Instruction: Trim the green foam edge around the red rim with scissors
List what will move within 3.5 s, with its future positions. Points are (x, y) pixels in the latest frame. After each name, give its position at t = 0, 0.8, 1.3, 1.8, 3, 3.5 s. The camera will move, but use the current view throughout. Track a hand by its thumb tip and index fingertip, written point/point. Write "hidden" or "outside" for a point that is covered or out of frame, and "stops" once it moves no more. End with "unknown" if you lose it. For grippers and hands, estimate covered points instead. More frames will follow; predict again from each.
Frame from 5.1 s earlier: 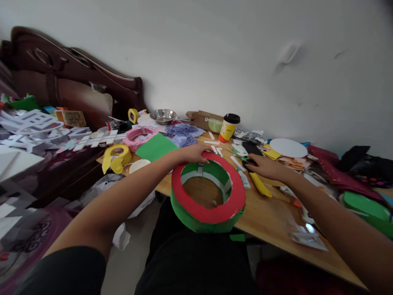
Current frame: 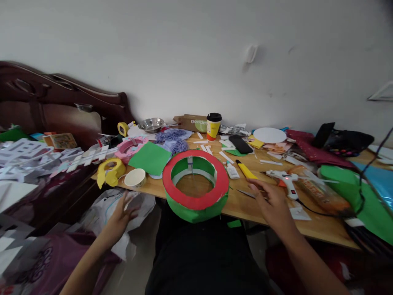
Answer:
green foam ring with red rim: (196, 185) (196, 189) (196, 163) (197, 159) (182, 160) (173, 152)
black-handled scissors: (258, 195) (262, 199) (264, 201) stops
left hand: (115, 204)/(120, 206) (161, 184)/(168, 180) (172, 183)/(159, 168) (181, 175)/(161, 163) (165, 171)/(149, 159) (165, 165)/(158, 161)
right hand: (253, 186)/(249, 181) (220, 172)/(214, 169) (231, 178)/(231, 165) (227, 177)/(231, 163) (230, 192)/(231, 180) (229, 197)/(225, 182)

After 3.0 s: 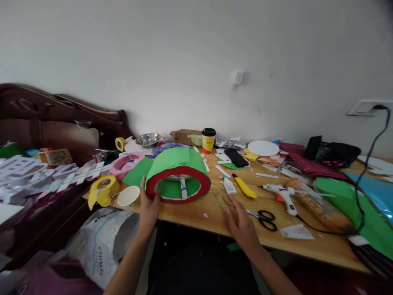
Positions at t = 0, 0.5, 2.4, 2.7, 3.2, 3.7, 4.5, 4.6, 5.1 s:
green foam ring with red rim: (178, 175) (168, 168) hidden (187, 210) (195, 209) (196, 210) (200, 206) (200, 206) (196, 192)
left hand: (161, 188)/(144, 176) (160, 182)/(153, 178) unknown
right hand: (228, 209)/(228, 196) (227, 214)/(222, 198) (225, 216)/(219, 209) (226, 216)/(221, 206) (236, 210)/(235, 200) (229, 215)/(225, 209) (230, 212)/(228, 201) (229, 213)/(228, 201) (226, 213)/(225, 200)

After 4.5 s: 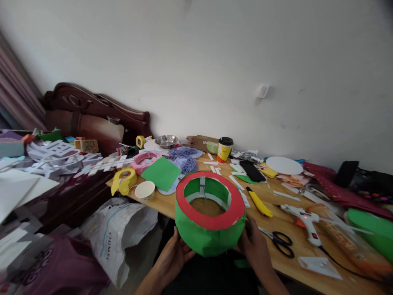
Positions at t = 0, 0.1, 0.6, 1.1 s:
green foam ring with red rim: (210, 211) (210, 212) (208, 197) (204, 187)
left hand: (178, 226)/(190, 227) (178, 226)/(190, 226) (181, 210)/(190, 210) (182, 204)/(187, 199)

